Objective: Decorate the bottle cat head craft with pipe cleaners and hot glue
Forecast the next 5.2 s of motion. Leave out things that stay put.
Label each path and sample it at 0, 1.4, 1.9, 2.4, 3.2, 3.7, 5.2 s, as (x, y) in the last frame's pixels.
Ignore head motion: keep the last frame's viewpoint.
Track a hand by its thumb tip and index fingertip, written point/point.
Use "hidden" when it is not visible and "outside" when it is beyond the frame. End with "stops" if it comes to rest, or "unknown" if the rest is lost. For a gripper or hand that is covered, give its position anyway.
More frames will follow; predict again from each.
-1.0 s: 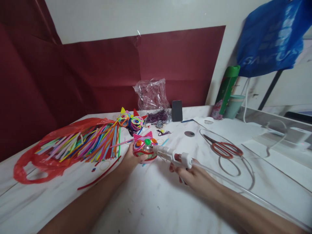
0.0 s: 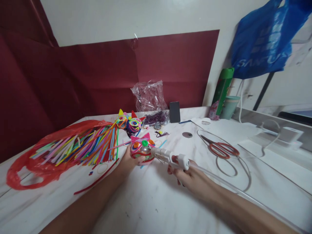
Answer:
pink-eared bottle cat head: (142, 150) (143, 150) (140, 150) (139, 149) (145, 147) (147, 148) (139, 144)
white hot glue gun: (171, 158) (170, 160) (169, 154) (170, 154) (182, 143) (186, 154) (184, 150)
left hand: (145, 156)/(138, 142) (146, 157)/(138, 143) (143, 155)/(137, 143) (140, 154)/(135, 146) (147, 151)/(139, 142) (152, 153)/(142, 142) (141, 148)/(134, 143)
right hand: (176, 171)/(172, 174) (174, 173)/(170, 174) (174, 167)/(173, 168) (176, 168)/(178, 166) (182, 155)/(178, 161) (186, 165)/(183, 171) (187, 160)/(185, 162)

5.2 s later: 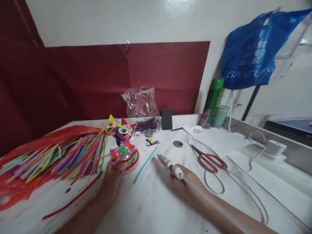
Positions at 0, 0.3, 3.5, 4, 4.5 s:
pink-eared bottle cat head: (125, 157) (123, 157) (128, 163) (126, 162) (125, 157)
white hot glue gun: (171, 167) (165, 171) (162, 160) (162, 160) (160, 157)
black smartphone: (167, 119) (167, 119) (156, 119) stops
left hand: (126, 162)/(120, 156) (124, 160)/(120, 154) (126, 170)/(121, 154) (124, 165)/(122, 155) (124, 161)/(123, 154)
right hand: (174, 176)/(173, 178) (171, 175)/(171, 173) (154, 123)/(158, 122) (159, 125)/(162, 124) (168, 169)/(170, 165)

